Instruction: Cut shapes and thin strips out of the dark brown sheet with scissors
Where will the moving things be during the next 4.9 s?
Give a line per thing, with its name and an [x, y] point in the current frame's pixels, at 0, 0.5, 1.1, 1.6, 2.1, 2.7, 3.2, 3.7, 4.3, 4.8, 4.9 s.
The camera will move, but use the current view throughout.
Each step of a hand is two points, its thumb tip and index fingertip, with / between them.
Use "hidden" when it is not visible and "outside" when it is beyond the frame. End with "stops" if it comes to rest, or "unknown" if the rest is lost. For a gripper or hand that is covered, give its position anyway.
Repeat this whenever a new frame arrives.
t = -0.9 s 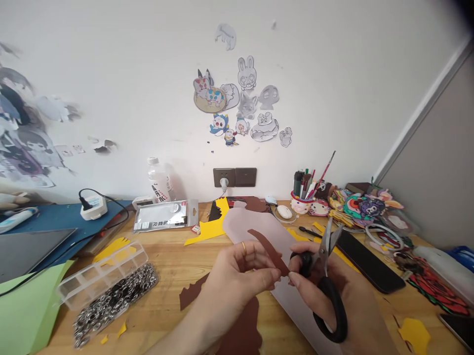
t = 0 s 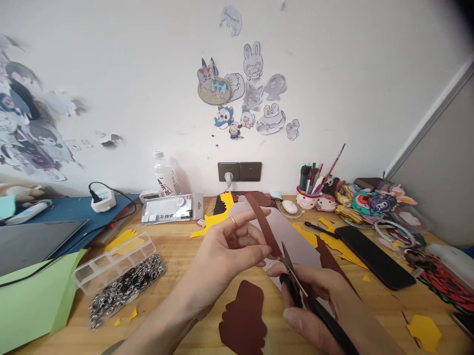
black-handled scissors: [295, 280] [295, 277] [298, 277] stops
thin straight brown strip: [264, 226] [264, 225] [261, 225] [263, 238] [265, 240] [265, 241] [266, 242] [266, 242] [265, 240] [264, 235] [264, 235]
left hand: [274, 249]/[271, 213] [276, 246]/[275, 215] [272, 241]/[266, 235] [281, 246]/[281, 241] [282, 252]/[279, 251] [280, 251]/[276, 251] [281, 250]/[278, 251] [281, 253]/[279, 252] [280, 253]/[280, 248] [278, 248]/[278, 245] [278, 247]/[276, 245]
right hand: [282, 312]/[266, 282] [279, 300]/[268, 284] [285, 301]/[271, 282] [287, 300]/[272, 275] [283, 297]/[271, 278] [284, 299]/[268, 272] [284, 296]/[271, 277] [284, 297]/[273, 277] [286, 300]/[271, 280] [285, 301]/[276, 289] [284, 300]/[277, 288]

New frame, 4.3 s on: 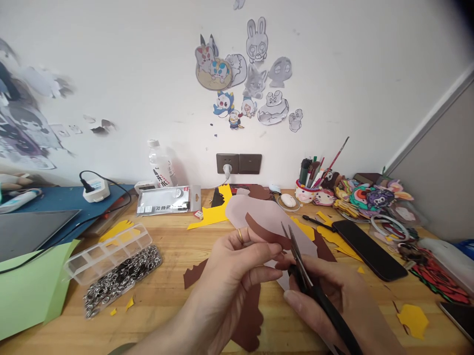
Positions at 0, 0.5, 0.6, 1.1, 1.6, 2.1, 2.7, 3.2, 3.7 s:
black-handled scissors: [301, 267] [300, 267] [301, 267] [300, 268] [300, 270] [298, 270] [328, 290] [316, 317] [323, 303]
thin straight brown strip: [267, 233] [265, 228] [265, 228] [265, 226] [265, 226] [263, 227] [291, 260] [257, 277] [218, 271]
left hand: [283, 246]/[282, 240] [281, 241]/[280, 238] [280, 240]/[278, 238] [277, 239]/[273, 240] [275, 238]/[268, 239] [271, 237]/[263, 239] [299, 251]/[296, 242] [262, 258]/[268, 251] [218, 250]/[221, 242]
right hand: [285, 292]/[270, 273] [284, 293]/[275, 281] [283, 292]/[276, 280] [281, 290]/[279, 285] [282, 294]/[280, 291] [282, 288]/[283, 293] [293, 286]/[301, 295] [287, 309]/[294, 322] [302, 300]/[307, 310]

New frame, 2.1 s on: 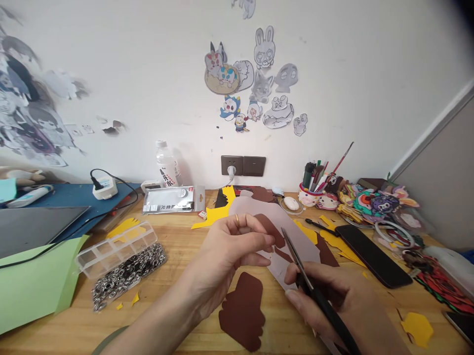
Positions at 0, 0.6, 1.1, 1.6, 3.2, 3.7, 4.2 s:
black-handled scissors: [302, 272] [332, 291] [320, 318] [326, 306] hidden hidden [318, 287]
thin straight brown strip: [270, 228] [293, 257] [262, 272] [222, 269] [230, 259] stops
paper tulip basket card: hidden hidden hidden [17, 262] [17, 262] [47, 252] [86, 204]
left hand: [277, 238]/[269, 239] [304, 252]/[301, 244] [266, 258]/[273, 252] [221, 250]/[224, 242] [220, 241]/[220, 239] [30, 270]/[45, 264] [114, 235]/[124, 228]
right hand: [285, 289]/[287, 294] [297, 287]/[305, 296] [291, 309]/[298, 322] [305, 302]/[310, 312] unknown

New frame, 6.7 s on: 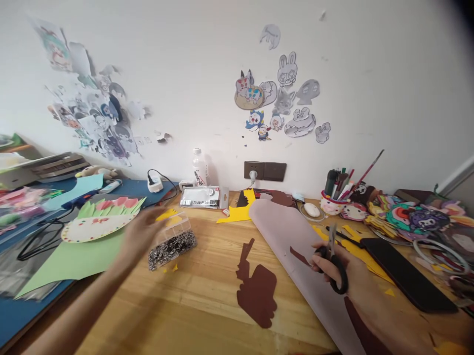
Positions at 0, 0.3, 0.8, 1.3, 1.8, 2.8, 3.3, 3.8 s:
black-handled scissors: [331, 256] [319, 264] [323, 268] [344, 258] [316, 262] hidden hidden hidden
thin straight brown strip: [248, 248] [248, 248] [248, 248] [271, 252] [293, 256] [262, 261] [226, 297] [226, 297]
jagged brown paper piece: [243, 266] [243, 266] [229, 242] [229, 237] [229, 237] [229, 237] [229, 237] [235, 237]
left hand: [190, 224]/[189, 223] [241, 251]/[239, 244] [231, 236]/[231, 230] [275, 248]/[276, 243] [292, 253]/[292, 247] [255, 267]/[256, 261] [230, 254]/[232, 254] [241, 233]/[243, 230]
right hand: [312, 254]/[312, 246] [303, 268]/[303, 260] [307, 270]/[307, 262] [325, 257]/[327, 253] [312, 259]/[309, 253] unknown

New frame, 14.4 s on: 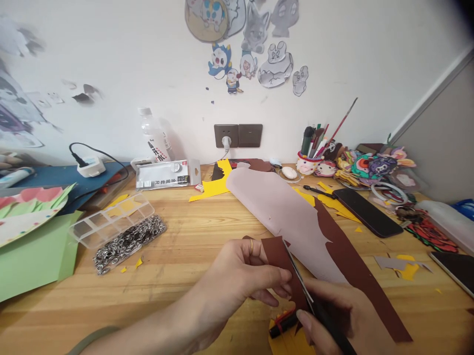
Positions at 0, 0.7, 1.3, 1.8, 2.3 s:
black-handled scissors: hidden [309, 297] [309, 296] [328, 277] [329, 278]
jagged brown paper piece: [280, 261] [285, 265] [287, 269] [279, 257] [279, 258]
left hand: [293, 272]/[297, 281] [282, 249]/[273, 263] [283, 254]/[276, 269] [273, 241]/[275, 255] [275, 245]/[268, 241]

